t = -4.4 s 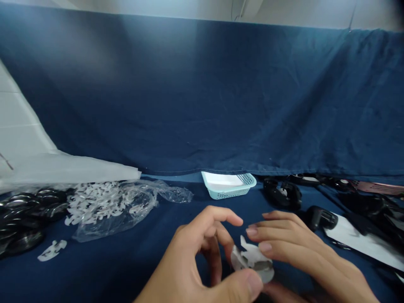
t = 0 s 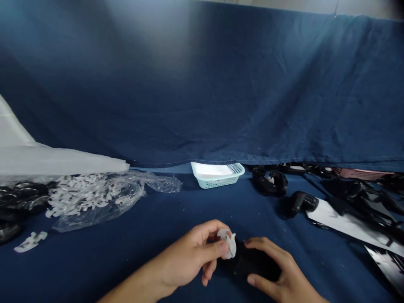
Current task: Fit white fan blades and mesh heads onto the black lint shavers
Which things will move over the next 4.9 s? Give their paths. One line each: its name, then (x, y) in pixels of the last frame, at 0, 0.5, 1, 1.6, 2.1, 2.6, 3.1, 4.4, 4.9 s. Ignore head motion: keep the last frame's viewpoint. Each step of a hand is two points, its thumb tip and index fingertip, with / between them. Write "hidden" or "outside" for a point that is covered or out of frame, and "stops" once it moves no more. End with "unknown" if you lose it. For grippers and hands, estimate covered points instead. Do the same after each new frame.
white plastic fan blade: (227, 244) (226, 243) (227, 255) (233, 258) (229, 246) (226, 239) (226, 240) (229, 249) (228, 247)
left hand: (232, 243)/(234, 242) (231, 244)/(232, 242) (232, 257)/(232, 251) (238, 259)/(238, 256) (234, 247)/(234, 244) (230, 239)/(231, 237) (230, 239)/(230, 239) (235, 247)/(233, 245) (231, 246)/(229, 240)
right hand: (250, 277)/(244, 249) (249, 281)/(241, 256) (250, 282)/(241, 253) (249, 280)/(241, 256) (250, 280)/(241, 255) (250, 280)/(242, 255) (250, 279)/(242, 255) (249, 289)/(243, 255) (249, 286)/(244, 252)

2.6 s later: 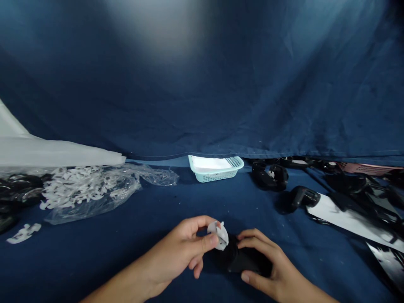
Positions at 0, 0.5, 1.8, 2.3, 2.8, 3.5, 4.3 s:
white plastic fan blade: (218, 236) (218, 236) (221, 246) (221, 243) (218, 239) (220, 257) (221, 264)
black lint shaver body: (246, 259) (246, 259) (242, 269) (242, 265) (241, 264) (243, 266) (243, 268)
left hand: (223, 236)/(224, 233) (223, 236)/(223, 235) (227, 245)/(226, 241) (224, 243)/(223, 236) (223, 236)/(222, 234) (217, 255)/(227, 260) (220, 261)/(228, 265)
right hand: (244, 276)/(236, 251) (243, 275)/(236, 251) (241, 286)/(237, 251) (242, 282)/(238, 248) (242, 280)/(237, 249) (244, 282)/(236, 257) (245, 283)/(236, 261)

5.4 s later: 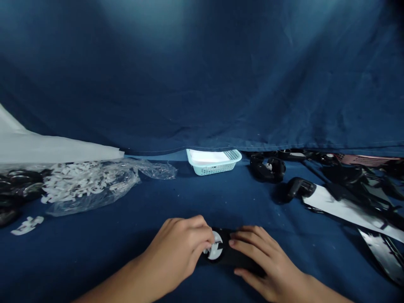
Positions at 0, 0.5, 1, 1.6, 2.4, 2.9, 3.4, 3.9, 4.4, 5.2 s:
white plastic fan blade: (214, 246) (215, 247) (215, 250) (215, 241) (211, 240) (211, 240) (212, 239) (213, 241) (210, 241) (212, 236)
left hand: (209, 241)/(215, 251) (208, 245)/(216, 253) (200, 257)/(213, 260) (199, 246)/(216, 247) (206, 230)/(213, 243) (205, 233)/(212, 244) (205, 233)/(214, 243) (207, 235)/(216, 245) (207, 237)/(211, 247) (210, 230)/(215, 237)

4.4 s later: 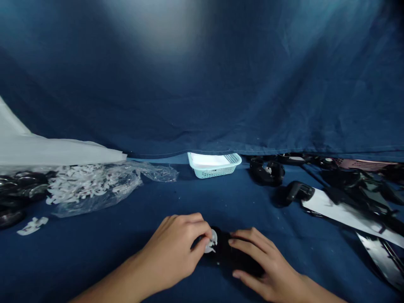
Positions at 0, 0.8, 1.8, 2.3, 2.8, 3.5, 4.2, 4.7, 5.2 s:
white plastic fan blade: (210, 241) (212, 236) (208, 248) (211, 232) (212, 232) (213, 234) (215, 233) (213, 236) (212, 238)
left hand: (207, 237)/(212, 247) (210, 230)/(215, 237) (203, 239)/(211, 251) (203, 224)/(210, 231) (201, 229)/(213, 232) (200, 232)/(211, 236) (200, 233)/(212, 233) (203, 233)/(212, 235) (203, 235)/(210, 242)
right hand: (240, 272)/(229, 245) (240, 271)/(229, 241) (238, 269)/(226, 242) (237, 266)/(225, 240) (239, 265)/(225, 237) (239, 265)/(225, 238) (239, 265)/(226, 238) (238, 267)/(226, 241) (237, 269)/(224, 246)

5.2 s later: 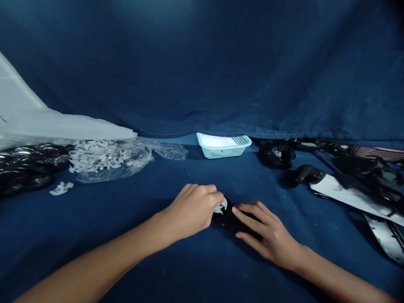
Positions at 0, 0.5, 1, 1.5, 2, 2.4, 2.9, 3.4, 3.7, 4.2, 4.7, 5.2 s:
white plastic fan blade: (220, 205) (222, 202) (220, 202) stops
left hand: (212, 202)/(218, 208) (219, 196)/(221, 204) (215, 198)/(205, 211) (220, 197)/(225, 203) (207, 191)/(220, 195) (209, 200)/(220, 207) (204, 194)/(220, 194) (209, 201)/(220, 206) (203, 197)/(218, 196) (208, 204)/(227, 177) (209, 199)/(221, 202) (207, 198)/(214, 206)
right hand: (242, 232)/(231, 212) (240, 231)/(232, 206) (240, 230)/(230, 206) (240, 229)/(229, 205) (240, 230)/(229, 205) (239, 230)/(229, 205) (239, 229)/(229, 205) (240, 230)/(229, 204) (239, 230)/(229, 203) (240, 231)/(229, 208) stops

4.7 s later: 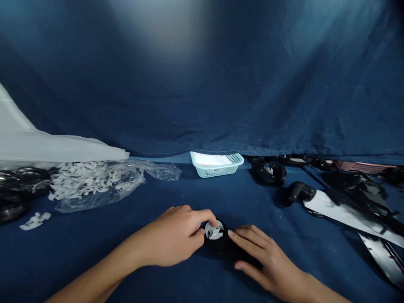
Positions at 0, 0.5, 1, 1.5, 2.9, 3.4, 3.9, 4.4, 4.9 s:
left hand: (204, 229)/(217, 232) (202, 227)/(210, 236) (203, 226)/(210, 238) (203, 228)/(216, 237) (202, 225)/(212, 229) (200, 228)/(206, 236) (204, 231)/(210, 237) (202, 233)/(207, 236) (156, 177)/(158, 169)

